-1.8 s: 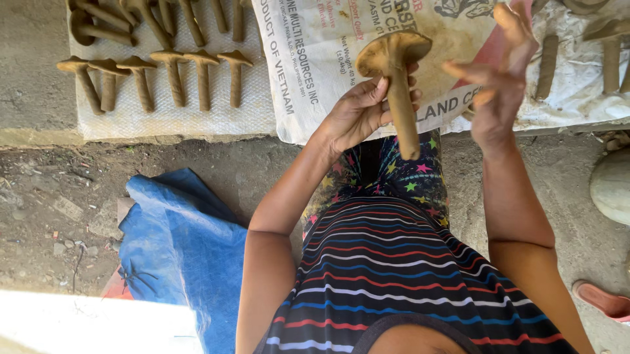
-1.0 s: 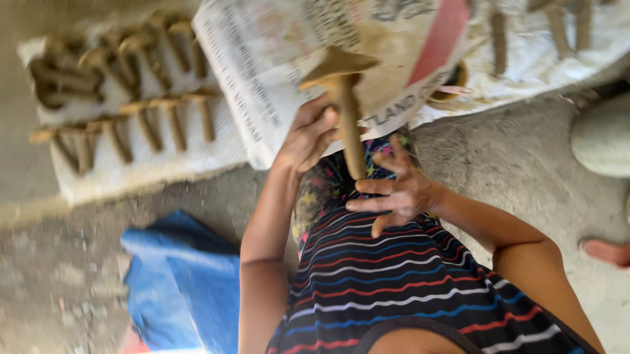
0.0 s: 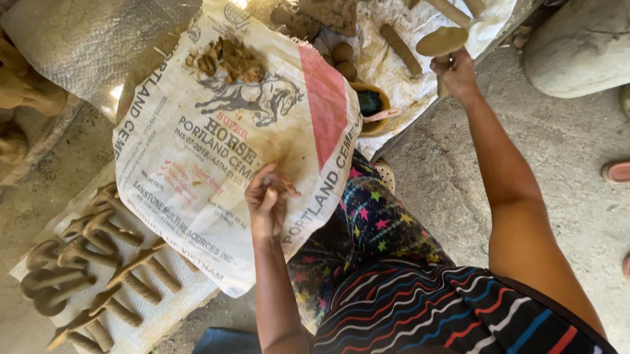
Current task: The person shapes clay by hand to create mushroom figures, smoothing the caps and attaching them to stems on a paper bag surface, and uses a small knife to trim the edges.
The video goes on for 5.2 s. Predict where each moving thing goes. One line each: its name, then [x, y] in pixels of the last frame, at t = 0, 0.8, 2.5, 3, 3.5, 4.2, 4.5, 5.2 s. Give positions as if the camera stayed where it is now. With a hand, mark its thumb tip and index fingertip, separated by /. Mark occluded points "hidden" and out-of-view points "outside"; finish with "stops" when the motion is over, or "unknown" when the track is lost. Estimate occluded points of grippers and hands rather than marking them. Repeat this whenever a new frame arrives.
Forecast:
clay mushroom: [443, 52] [424, 9] [392, 53] stops
rolled clay stem: [401, 50] [401, 50] [226, 118] [262, 154] [219, 117] [218, 123] [233, 136] [229, 153]
small knife with pinkish handle: [376, 117] [376, 117] [376, 117] [376, 117] [376, 117] [376, 117] [376, 117] [363, 103]
left hand: [276, 190]/[276, 167] [270, 177]/[277, 162] [191, 145]/[158, 131] [254, 210]/[220, 189] [167, 131]/[154, 125] [193, 123]/[171, 112] [238, 144]/[206, 125] [203, 193]/[190, 185]
right hand: [431, 64]/[436, 49] [417, 27]/outside [188, 153]/[179, 110] [266, 226]/[247, 169] [171, 137]/[186, 101] [317, 194]/[308, 180] [388, 128]/[385, 124] [356, 120]/[351, 121]

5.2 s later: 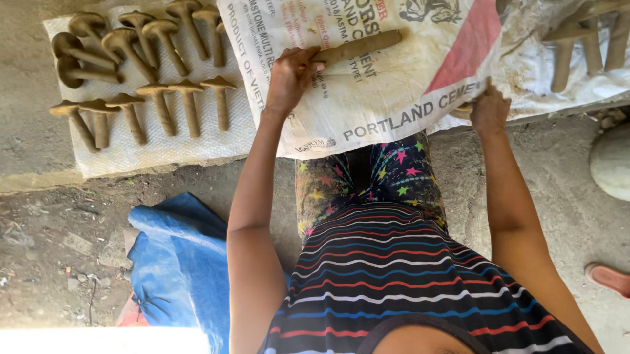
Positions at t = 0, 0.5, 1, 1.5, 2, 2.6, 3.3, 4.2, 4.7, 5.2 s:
small knife with pinkish handle: [499, 72] [505, 60] [416, 56] [404, 57] [407, 50] [417, 39] [403, 43] [419, 21] [421, 18] [430, 18]
small clay offcut: hidden hidden hidden hidden [407, 25] [388, 16] [363, 6] [395, 50] [377, 24] outside
left hand: [322, 64]/[317, 47] [383, 68]/[374, 35] [392, 52]/[383, 34] [393, 51]/[384, 33] [393, 43]/[387, 23] [392, 35]/[402, 1] [367, 11]/[371, 2] [391, 53]/[392, 50] [384, 26]/[382, 13] [421, 4]/outside
right hand: [472, 97]/[467, 95] [497, 86]/[503, 66] [422, 84]/[427, 59] [418, 91]/[412, 63] [416, 68]/[413, 48] [432, 49]/[417, 38] [430, 50]/[414, 43] [404, 47]/[404, 49] [445, 1]/outside outside

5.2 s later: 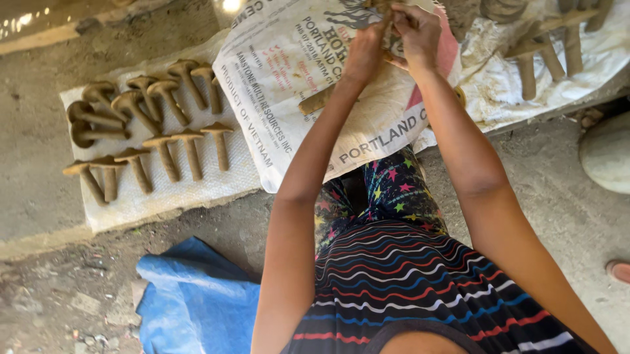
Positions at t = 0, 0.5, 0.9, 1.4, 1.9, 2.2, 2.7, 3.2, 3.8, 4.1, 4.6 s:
rolled clay stem: [330, 95] [339, 74] [314, 78] [321, 114] [323, 121] [313, 113] [316, 121] [332, 122] [344, 112] [363, 104] [306, 63]
left hand: [387, 46]/[390, 8] [341, 76]/[337, 59] [320, 72]/[326, 58] [341, 117]/[337, 100] [353, 129]/[344, 113] [357, 130]/[343, 95] [355, 137]/[343, 103] [363, 139]/[356, 110] [344, 126]/[354, 91] [355, 127]/[365, 93] [309, 70]/[306, 44]
right hand: [395, 18]/[393, 10] [389, 45]/[389, 44] [370, 42]/[363, 32] [367, 114]/[346, 100] [368, 105]/[352, 108] [367, 116]/[363, 128] [369, 129]/[369, 117] [375, 109]/[369, 110] [358, 103]/[364, 99] [373, 98]/[370, 98] [496, 71]/[501, 64]

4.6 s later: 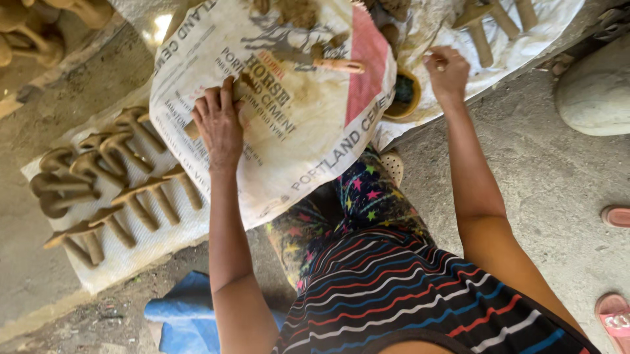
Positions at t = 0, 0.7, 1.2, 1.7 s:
rolled clay stem: [220, 108] [241, 93] [237, 95] [225, 84]
left hand: [238, 102]/[227, 79] [257, 94]/[236, 69] [252, 98]/[250, 77] [243, 86]/[236, 63]
right hand: [425, 57]/[428, 48] [373, 13]/outside [358, 20]/outside [379, 45]/[396, 14]

